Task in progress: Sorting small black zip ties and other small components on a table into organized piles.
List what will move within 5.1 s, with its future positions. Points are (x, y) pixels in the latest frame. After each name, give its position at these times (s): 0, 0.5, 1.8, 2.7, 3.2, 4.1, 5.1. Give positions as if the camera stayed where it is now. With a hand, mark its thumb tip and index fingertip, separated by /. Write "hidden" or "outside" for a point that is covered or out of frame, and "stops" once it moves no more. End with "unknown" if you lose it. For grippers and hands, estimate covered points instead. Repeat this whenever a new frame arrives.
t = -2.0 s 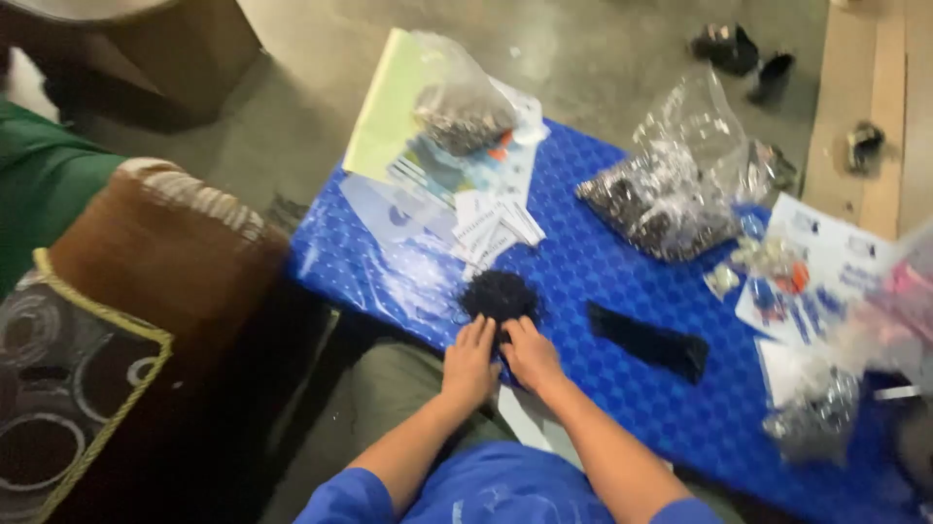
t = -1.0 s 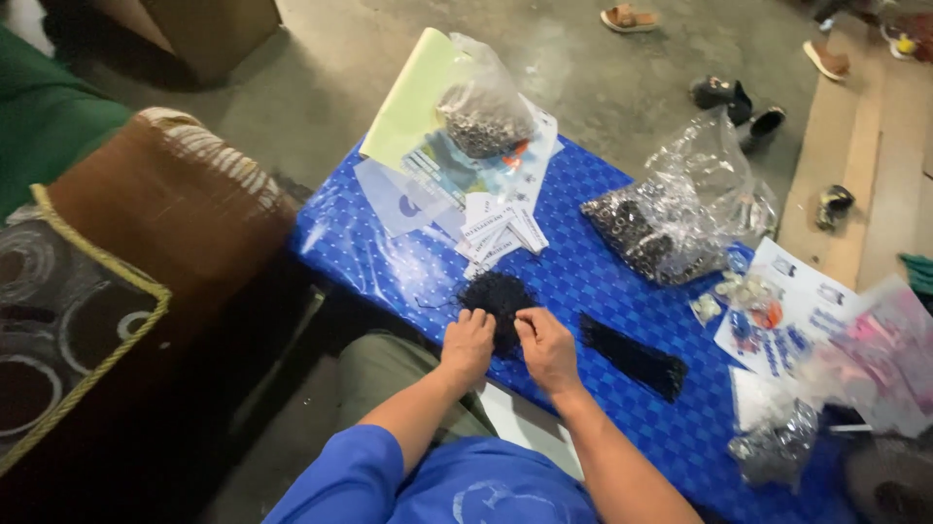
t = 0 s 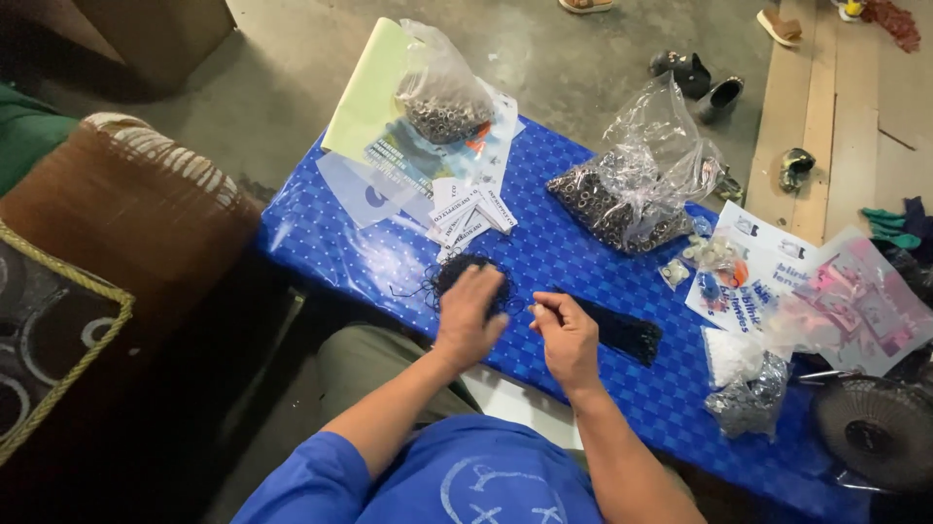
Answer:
tangled pile of black ties: (466, 282) (479, 294) (473, 289) (473, 289) (473, 289) (474, 287) (486, 280)
thin black tie: (542, 297) (570, 302) (583, 359) (592, 343) (596, 341) hidden hidden
left hand: (503, 316)/(501, 275) (492, 265)/(485, 270) (530, 358)/(540, 336) (552, 360)/(543, 321) (559, 363)/(548, 317) (467, 323)/(472, 287) (484, 271)/(480, 249)
right hand: (539, 308)/(535, 297) (610, 312)/(611, 302) (619, 403)/(629, 385) (615, 383)/(638, 369) (617, 385)/(641, 367) stops

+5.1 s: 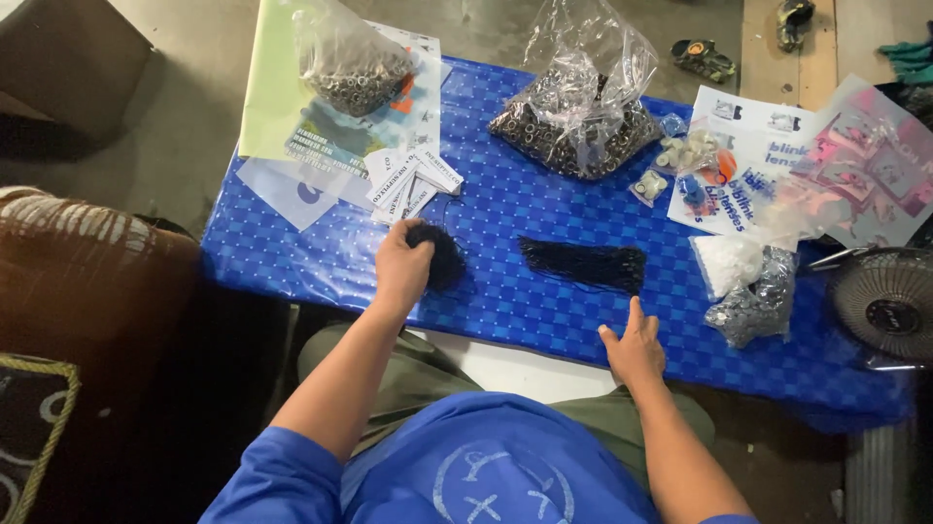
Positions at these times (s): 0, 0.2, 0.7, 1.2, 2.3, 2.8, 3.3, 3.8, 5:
tangled pile of black ties: (433, 255) (437, 259) (446, 260) (436, 202) (430, 260) (421, 274) stops
thin black tie: hidden hidden hidden hidden (538, 291) (572, 298) (579, 294) (576, 295) hidden
left hand: (429, 245)/(423, 222) (430, 266)/(409, 240) (443, 277)/(436, 257) (445, 227)/(439, 201) (445, 292)/(421, 247) (538, 336)/(524, 291) (550, 335)/(538, 292) (563, 365)/(576, 322) (552, 337)/(552, 298)
right hand: (604, 325)/(638, 300) (605, 327)/(638, 301) (606, 327)/(637, 301) (602, 323)/(624, 302) (575, 342)/(587, 311) (608, 347)/(621, 321) (613, 339)/(628, 313) (588, 346)/(599, 314) (591, 339)/(604, 312)

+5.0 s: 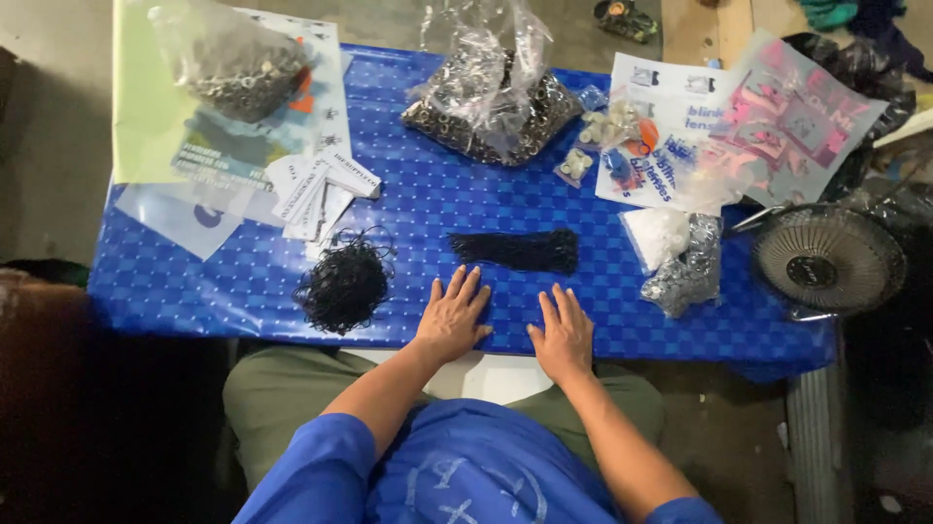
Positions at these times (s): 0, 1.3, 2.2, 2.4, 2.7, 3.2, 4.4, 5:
tangled pile of black ties: (344, 284) (361, 269) (328, 219) (328, 230) (358, 268) (352, 288) (352, 288) (349, 278)
thin black tie: hidden hidden hidden (406, 275) (444, 280) (485, 301) (513, 274) (514, 270)
left hand: (490, 331)/(487, 290) (371, 304)/(347, 250) (309, 254)/(318, 214) (312, 259)/(314, 230) (353, 293)/(342, 264) (450, 322)/(435, 281) (461, 287)/(446, 247) (391, 231)/(383, 230)
right hand: (531, 325)/(541, 296) (444, 320)/(438, 288) (400, 312)/(395, 277) (428, 330)/(423, 294) (494, 341)/(497, 309) (529, 357)/(531, 326) (550, 313)/(574, 280) (536, 313)/(573, 277)

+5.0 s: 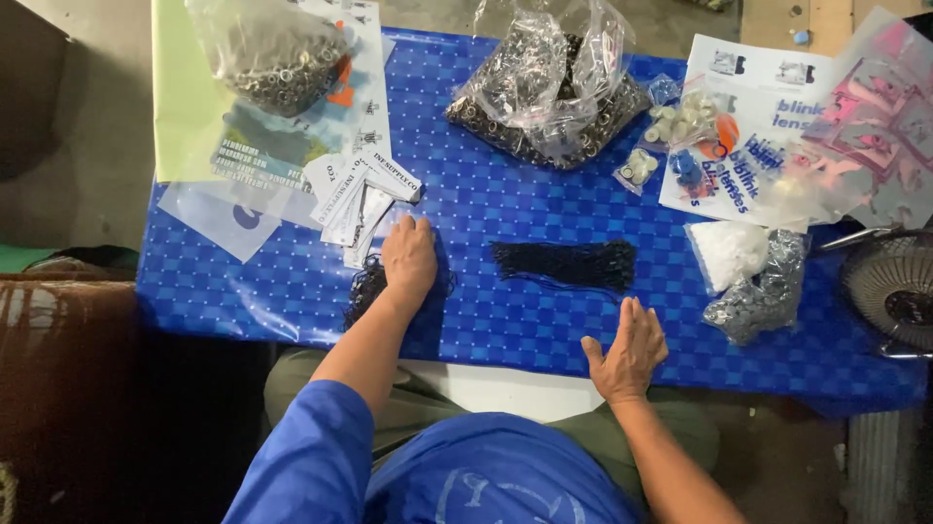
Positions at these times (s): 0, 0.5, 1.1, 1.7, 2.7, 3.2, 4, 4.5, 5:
thin black tie: hidden hidden (516, 337) (546, 309) (550, 318) (547, 320) (558, 293) hidden hidden
left hand: (431, 236)/(423, 236) (513, 340)/(506, 346) (488, 338)/(485, 342) (481, 317)/(477, 297) (505, 371)/(496, 321) (505, 373)/(494, 323) (526, 332)/(506, 280) (495, 327)/(482, 277) (389, 288)/(375, 263)
right hand: (583, 337)/(627, 300) (533, 317)/(507, 311) (550, 345)/(541, 334) (607, 333)/(615, 307) (585, 353)/(609, 318) (584, 346)/(604, 318) (593, 328)/(625, 298) stops

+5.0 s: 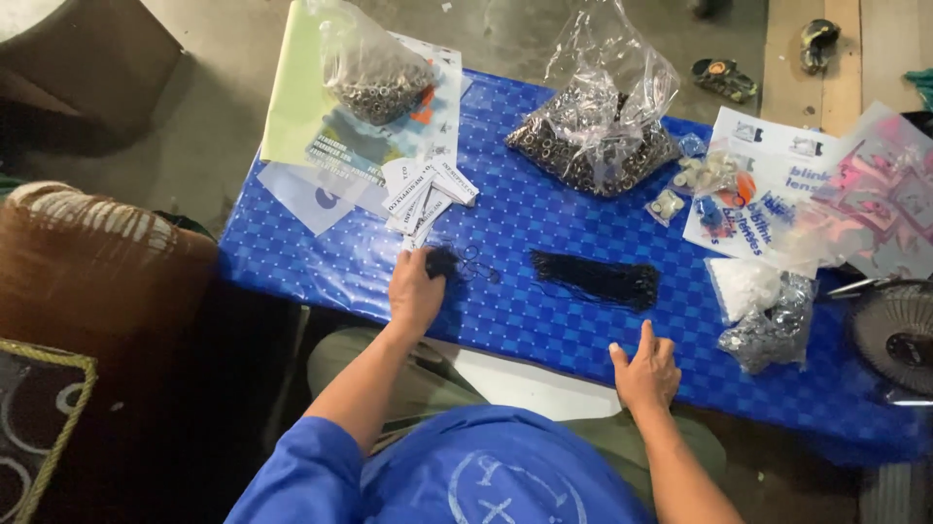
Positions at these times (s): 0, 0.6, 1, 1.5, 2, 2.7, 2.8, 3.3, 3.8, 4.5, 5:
tangled pile of black ties: (434, 266) (434, 219) (430, 267) (428, 288) stops
thin black tie: hidden (483, 276) (498, 294) (550, 321) (573, 318) (583, 306) (585, 305) hidden hidden hidden hidden
thin black tie: hidden hidden hidden hidden hidden hidden hidden hidden hidden (519, 315) (555, 319)
left hand: (438, 278)/(431, 254) (438, 239)/(426, 202) (431, 281)/(420, 257) (503, 332)/(509, 292) (538, 345)/(525, 299) (547, 338)/(531, 289) (546, 339)/(534, 291) (572, 349)/(571, 308) (537, 327)/(517, 283) (498, 340)/(482, 299) (517, 347)/(506, 309)
right hand: (615, 345)/(648, 326) (493, 327)/(495, 287) (528, 357)/(531, 322) (588, 381)/(594, 350) (605, 371)/(622, 347) (613, 348)/(638, 326) (613, 352)/(637, 329) (611, 343)/(632, 320) (608, 353)/(628, 332) (554, 358)/(561, 327) (588, 360)/(606, 335)

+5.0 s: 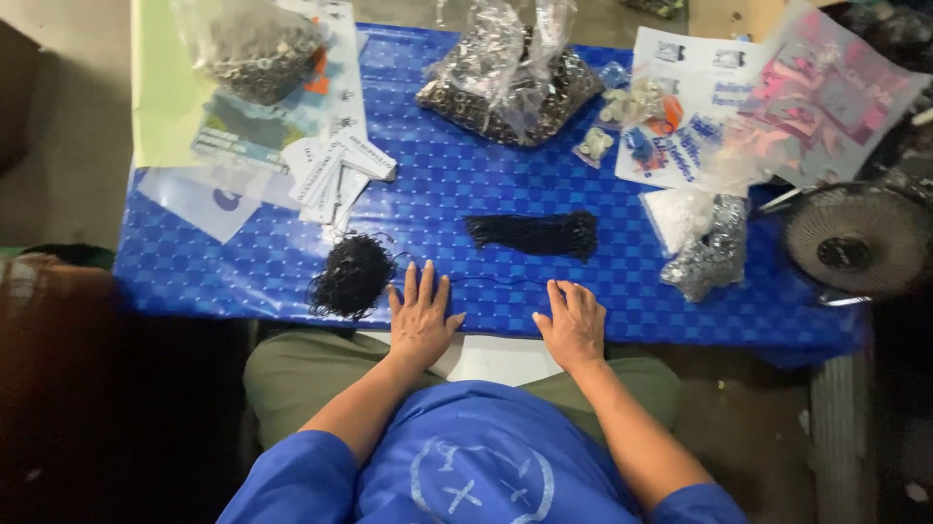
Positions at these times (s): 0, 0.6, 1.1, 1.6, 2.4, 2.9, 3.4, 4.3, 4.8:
tangled pile of black ties: (353, 274) (353, 274) (353, 274) (347, 277) (358, 276) (353, 274) (346, 245) (363, 271) (363, 271)
thin black tie: (497, 281) (525, 260) (525, 258) hidden hidden hidden hidden hidden hidden
thin black tie: hidden hidden hidden hidden hidden (437, 274) (440, 274) (492, 278) (518, 281)
left hand: (462, 318)/(445, 280) (497, 319)/(479, 275) (504, 298)/(482, 253) (392, 250)/(392, 232) (505, 338)/(489, 293) (403, 299)/(375, 254) (350, 260)/(337, 232) (429, 302)/(422, 260) (484, 319)/(469, 276)
right hand: (538, 315)/(552, 286) (555, 304)/(574, 279) (555, 293)/(578, 266) (560, 294)/(585, 264) (508, 323)/(510, 293) (472, 315)/(468, 280) (490, 301)/(486, 294) (536, 310)/(535, 299) (560, 313)/(567, 292)

